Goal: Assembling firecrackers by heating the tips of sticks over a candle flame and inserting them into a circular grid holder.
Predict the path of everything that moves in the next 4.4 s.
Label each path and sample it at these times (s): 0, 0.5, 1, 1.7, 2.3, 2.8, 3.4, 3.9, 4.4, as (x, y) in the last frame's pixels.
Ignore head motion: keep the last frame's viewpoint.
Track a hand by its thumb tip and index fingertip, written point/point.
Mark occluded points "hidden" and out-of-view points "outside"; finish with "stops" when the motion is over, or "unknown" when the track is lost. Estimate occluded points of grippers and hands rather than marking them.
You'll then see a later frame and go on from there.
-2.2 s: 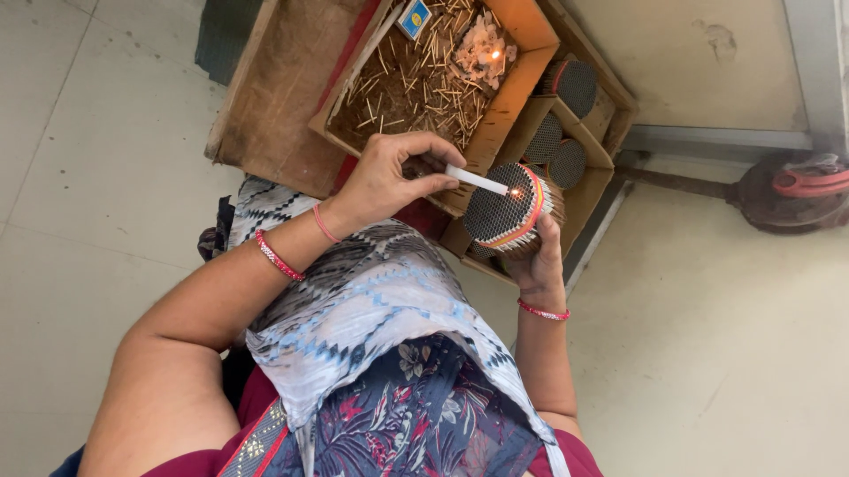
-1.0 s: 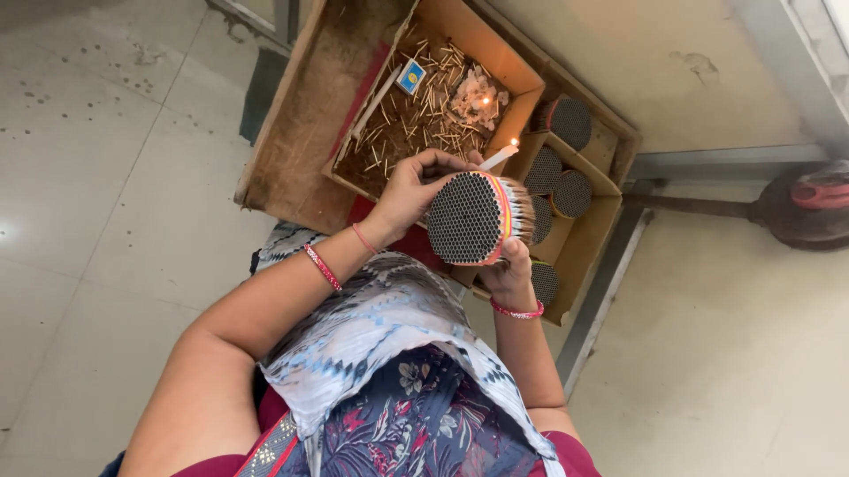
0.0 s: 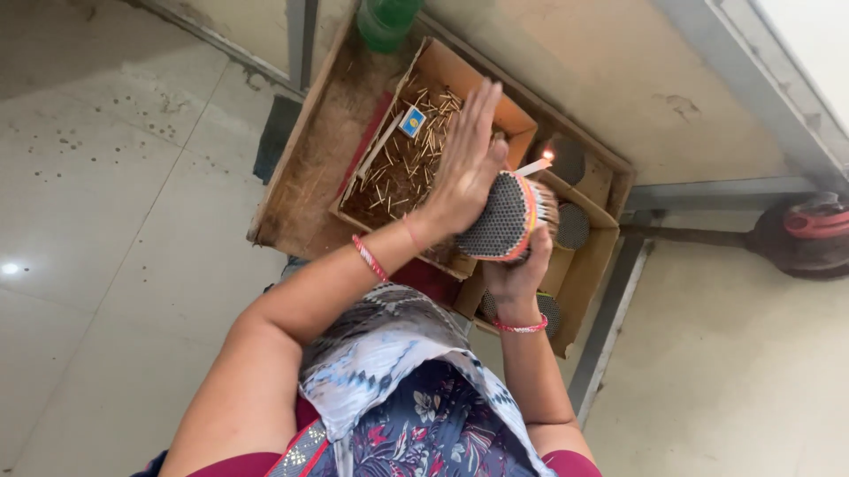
thin white candle: (531, 168) (546, 154) (564, 166) (558, 162) (552, 179) (469, 163) (461, 215) (454, 214) (451, 212)
round tube bundle with red and orange bands: (505, 216) (517, 221) (549, 239) (540, 230) (535, 255) (506, 239) (491, 251) stops
left hand: (509, 153)/(507, 86) (542, 169)/(552, 88) (555, 227)/(582, 132) (515, 169)/(507, 89) (487, 141)/(503, 122) (442, 174)/(448, 162) (440, 220)/(446, 202) (435, 220)/(441, 204) (434, 220)/(437, 203)
right hand: (531, 224)/(505, 189) (534, 225)/(506, 194) (554, 243)/(553, 173) (556, 253)/(532, 164) (583, 285)/(537, 180) (550, 254)/(515, 212) (517, 249)/(494, 234) stops

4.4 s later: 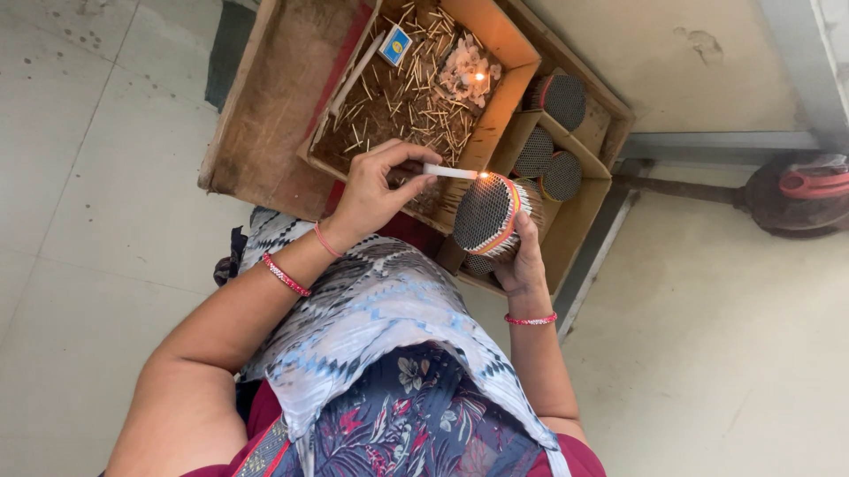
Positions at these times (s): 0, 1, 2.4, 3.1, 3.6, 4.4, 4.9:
thin white candle: (451, 171) (451, 175) (468, 192) (447, 180) (464, 192) (468, 198) (455, 186)
round tube bundle with red and orange bands: (494, 215) (497, 214) (508, 206) (509, 210) (512, 204) stops
left hand: (431, 179)/(436, 159) (431, 183)/(436, 165) (446, 201)/(453, 180) (429, 186)/(434, 168) (444, 201)/(450, 179) (447, 206)/(454, 186) (436, 192)/(441, 173)
right hand: (524, 213)/(497, 195) (530, 214)/(506, 193) (545, 205)/(518, 190) (545, 209)/(520, 189) (545, 200)/(522, 184) (551, 197)/(524, 184) (555, 203)/(526, 184)

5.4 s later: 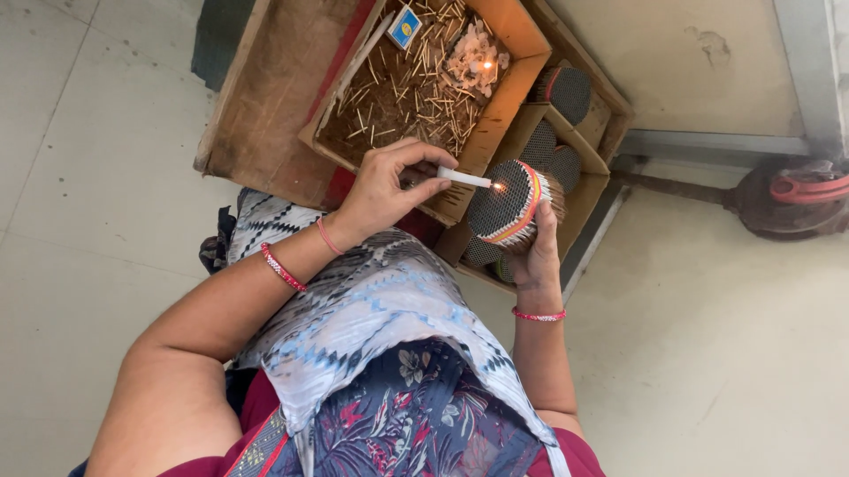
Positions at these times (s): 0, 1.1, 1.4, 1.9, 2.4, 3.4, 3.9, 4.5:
thin white candle: (464, 178) (454, 179) (469, 192) (463, 188) (466, 193) (456, 190) (471, 207) (475, 195)
round tube bundle with red and orange bands: (513, 204) (516, 201) (516, 197) (518, 199) (519, 197) (524, 196) (529, 195) (522, 198)
left hand: (445, 184)/(451, 164) (436, 186)/(442, 165) (449, 198)/(457, 180) (443, 195)/(450, 176) (447, 198)/(454, 181) (440, 195)/(445, 178) (450, 212)/(461, 194) (453, 200)/(461, 183)
right hand: (549, 202)/(521, 182) (559, 200)/(529, 178) (558, 195)/(528, 175) (559, 196)/(531, 177) (561, 194)/(530, 174) (569, 193)/(538, 174) (575, 190)/(542, 171) (570, 195)/(535, 176)

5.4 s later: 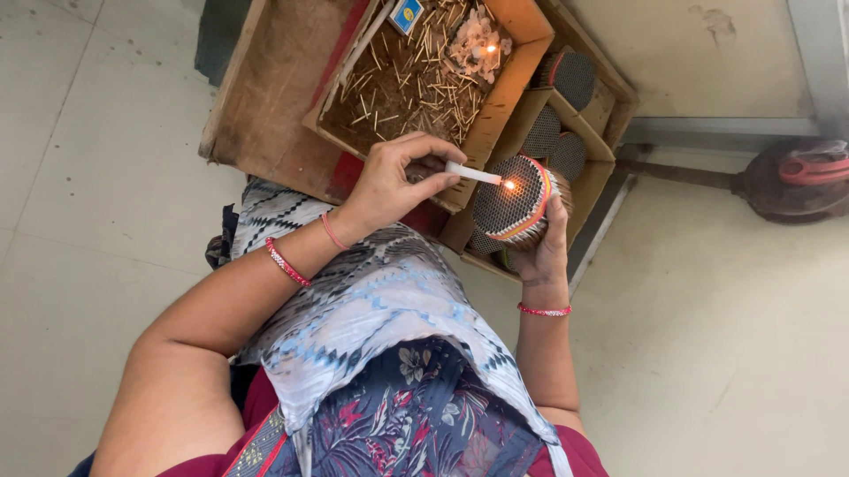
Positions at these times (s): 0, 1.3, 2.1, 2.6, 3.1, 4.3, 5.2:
thin white candle: (474, 174) (416, 147) (452, 120) (501, 164) (501, 194) (479, 176) (469, 174)
round tube bundle with red and orange bands: (516, 200) (532, 202) (579, 207) stops
round tube bundle with red and yellow bands: (566, 155) (566, 155) (496, 210) (473, 207) (483, 222) (489, 227) (491, 223)
left hand: (452, 179)/(459, 159) (391, 155)/(391, 136) (427, 134)/(434, 118) (472, 173)/(482, 159) (474, 196)/(485, 176) (460, 183)/(468, 165) (448, 179)/(457, 163)
right hand: (561, 197)/(529, 176) (548, 200)/(566, 199) (489, 248)/(528, 164) (516, 203)/(477, 177) (519, 237)/(480, 209) (522, 225)/(490, 205) (529, 221)/(489, 201)

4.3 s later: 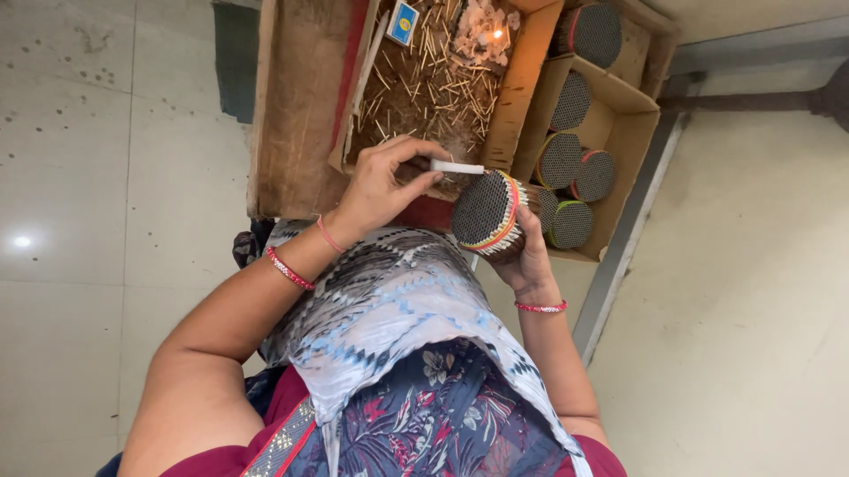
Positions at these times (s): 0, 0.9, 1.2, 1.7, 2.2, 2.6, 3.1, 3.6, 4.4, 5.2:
thin white candle: (456, 167) (447, 166) (451, 162) (461, 179) (444, 165) (467, 183) (453, 172) (447, 167) (468, 187) (458, 180)
round tube bundle with red and yellow bands: (492, 213) (493, 209) (493, 206) (497, 202) (499, 206) (502, 197) (503, 203) (503, 204) (507, 197) (513, 198)
left hand: (438, 177)/(443, 158) (427, 175)/(432, 157) (434, 171)/(437, 150) (435, 188)/(443, 165) (424, 176)/(431, 157) (444, 192)/(451, 168) (430, 183)/(439, 161) (427, 175)/(433, 155) (446, 198)/(453, 175) (438, 190)/(445, 167)
right hand: (525, 206)/(493, 189) (529, 201)/(490, 186) (528, 200)/(490, 185) (534, 193)/(493, 182) (538, 198)/(498, 183) (539, 187)/(500, 177) (542, 194)/(503, 180) (544, 196)/(501, 181) (545, 189)/(509, 176) (553, 193)/(517, 177)

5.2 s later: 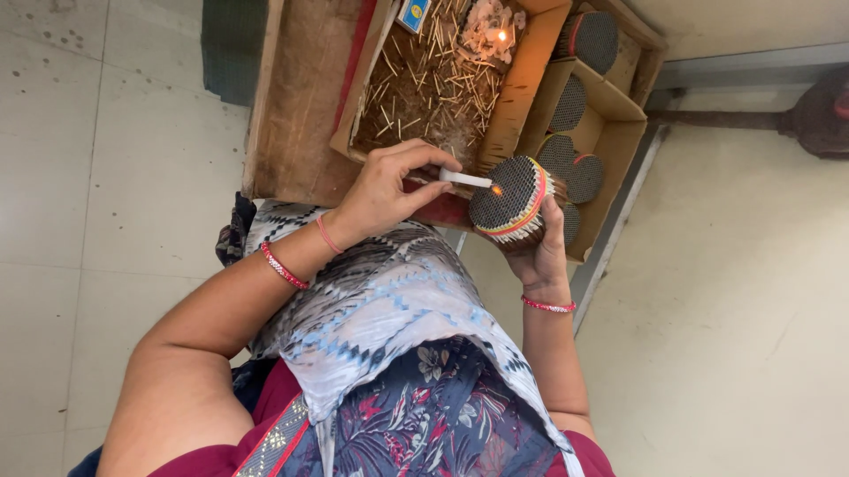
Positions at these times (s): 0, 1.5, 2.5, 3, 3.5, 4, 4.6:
left hand: (444, 188)/(454, 165) (448, 194)/(459, 173) (452, 202)/(461, 183) (442, 185)/(452, 165) stops
right hand: (553, 197)/(516, 179) (553, 196)/(520, 179) (568, 193)/(538, 173) stops

